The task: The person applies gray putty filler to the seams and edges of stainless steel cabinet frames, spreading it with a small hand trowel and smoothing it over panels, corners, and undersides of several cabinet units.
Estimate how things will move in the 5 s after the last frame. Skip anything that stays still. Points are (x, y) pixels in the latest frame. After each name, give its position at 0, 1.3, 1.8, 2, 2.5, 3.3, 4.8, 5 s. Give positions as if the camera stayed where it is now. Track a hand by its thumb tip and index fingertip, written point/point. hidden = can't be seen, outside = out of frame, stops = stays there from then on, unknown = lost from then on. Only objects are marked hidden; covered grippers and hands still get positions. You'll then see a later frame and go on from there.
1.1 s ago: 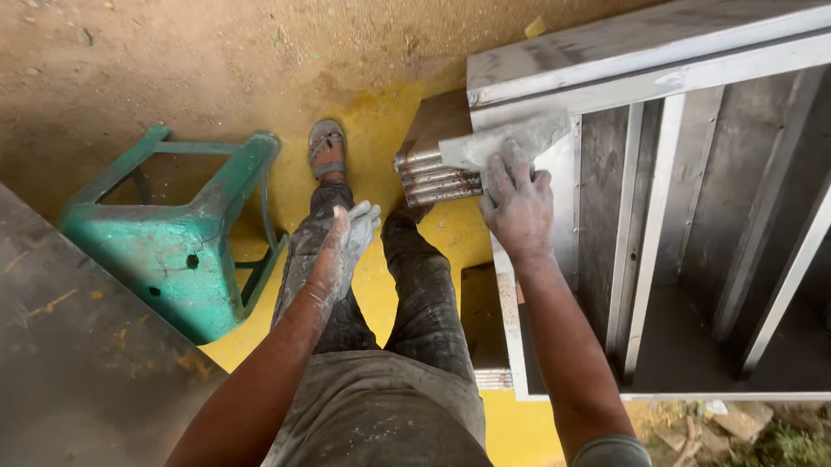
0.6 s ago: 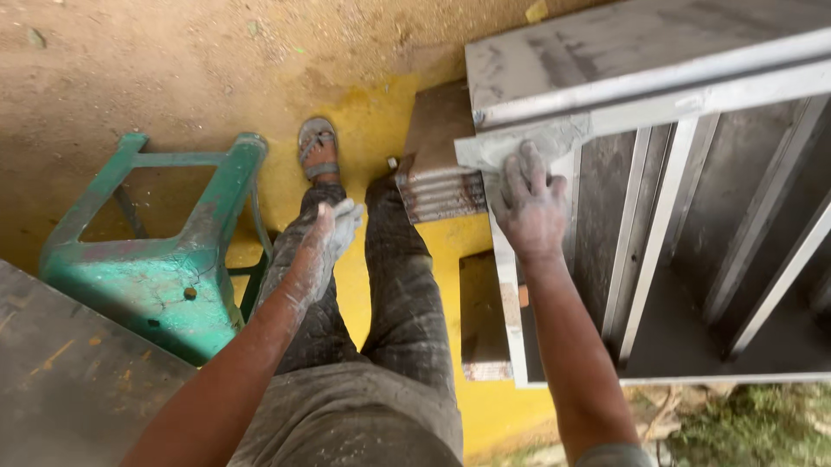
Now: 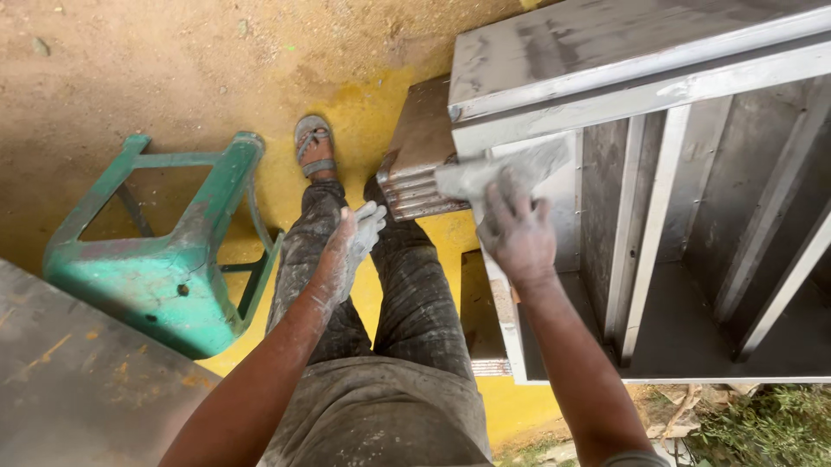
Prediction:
wide putty-covered scraper trowel: (504, 169) (757, 124) (565, 157) (510, 164) (421, 201) (460, 209) (441, 285) (420, 221)
left hand: (346, 196)/(380, 190) (510, 136)/(505, 155) outside outside (435, 50)/(403, 97) (423, 104)/(384, 130) (448, 206)/(412, 214) (432, 172)/(394, 183)
right hand: (489, 214)/(494, 177) (679, 143)/(729, 105) (524, 146)/(553, 128) (467, 157)/(497, 135) (376, 198)/(414, 183) (411, 201)/(451, 192) (414, 275)/(444, 265) (383, 222)/(416, 209)

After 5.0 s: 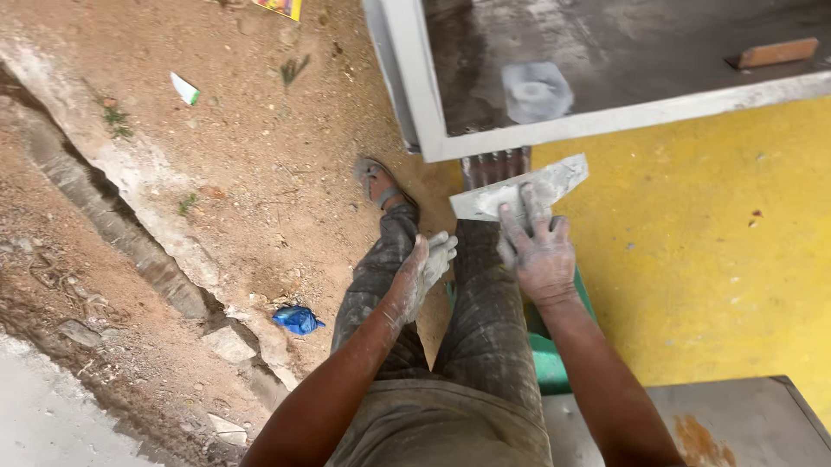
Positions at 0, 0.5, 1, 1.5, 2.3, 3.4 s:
wide putty-covered scraper trowel: (521, 191) (493, 195) (503, 145) (549, 136) (658, 147) (708, 134)
left hand: (425, 216)/(461, 213) (349, 220)/(401, 211) (373, 223)/(418, 218) (410, 214)/(449, 211) (466, 201)/(493, 199) (412, 204)/(461, 199)
right hand: (501, 230)/(498, 197) (471, 233)/(469, 195) (478, 196)/(481, 157) (517, 190)/(528, 148) (620, 201)/(635, 159) (634, 146)/(658, 123)

